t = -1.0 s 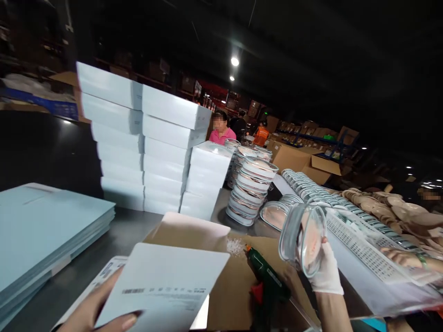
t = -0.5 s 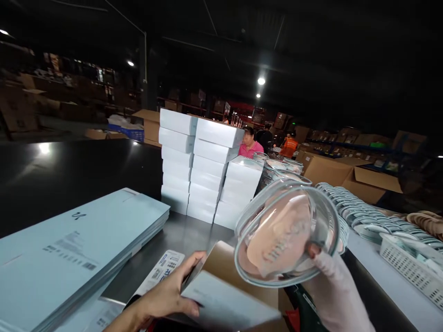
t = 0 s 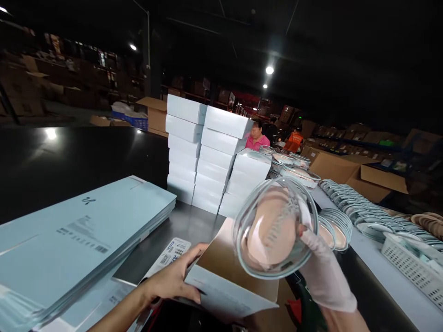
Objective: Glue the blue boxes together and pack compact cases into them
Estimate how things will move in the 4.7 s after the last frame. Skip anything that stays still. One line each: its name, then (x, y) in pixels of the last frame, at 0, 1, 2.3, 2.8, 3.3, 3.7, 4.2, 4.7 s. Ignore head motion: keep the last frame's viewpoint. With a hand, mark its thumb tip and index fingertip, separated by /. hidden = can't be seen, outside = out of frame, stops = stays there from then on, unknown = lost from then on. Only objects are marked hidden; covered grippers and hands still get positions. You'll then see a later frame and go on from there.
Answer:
light blue cardboard box: (232, 281) (229, 262) (240, 265) (236, 270) (235, 274) (235, 277) (233, 270) (304, 176)
green hot glue gun: (305, 300) (305, 300) hidden hidden (301, 283) (302, 279) stops
left hand: (202, 303)/(216, 251) (204, 253)/(212, 245) (236, 281)/(238, 248) (225, 278)/(225, 249) (210, 296)/(225, 261) (214, 293)/(219, 256) (214, 276)/(220, 263) (165, 221)/(165, 199)
right hand: (303, 221)/(290, 210) (249, 257)/(252, 238) unknown

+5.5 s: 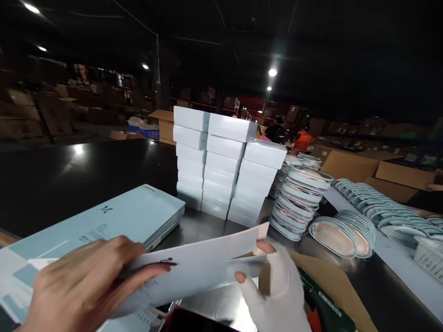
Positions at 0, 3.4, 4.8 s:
light blue cardboard box: (187, 269) outside hidden
green hot glue gun: (325, 306) (328, 321) (332, 320)
left hand: (155, 261)/(138, 259) outside/(202, 328) unknown
right hand: (245, 265)/(259, 241) outside (347, 280)/(303, 259)

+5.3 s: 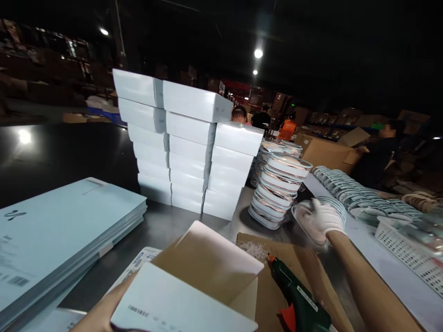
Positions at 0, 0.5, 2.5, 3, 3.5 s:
light blue cardboard box: hidden (220, 290) (211, 285) (204, 291) (204, 297)
green hot glue gun: (301, 300) hidden hidden (295, 298) (293, 289)
bunch of clear oval compact cases: (310, 224) (280, 246) hidden hidden hidden
right hand: (307, 208)/(315, 201) (304, 244)/(303, 204) unknown

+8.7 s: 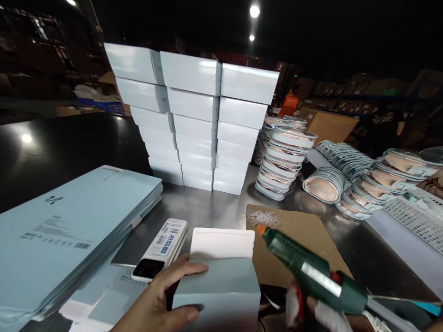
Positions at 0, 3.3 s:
bunch of clear oval compact cases: (322, 189) (284, 225)
right hand: (305, 265)/(290, 273) (318, 198)/(305, 172)

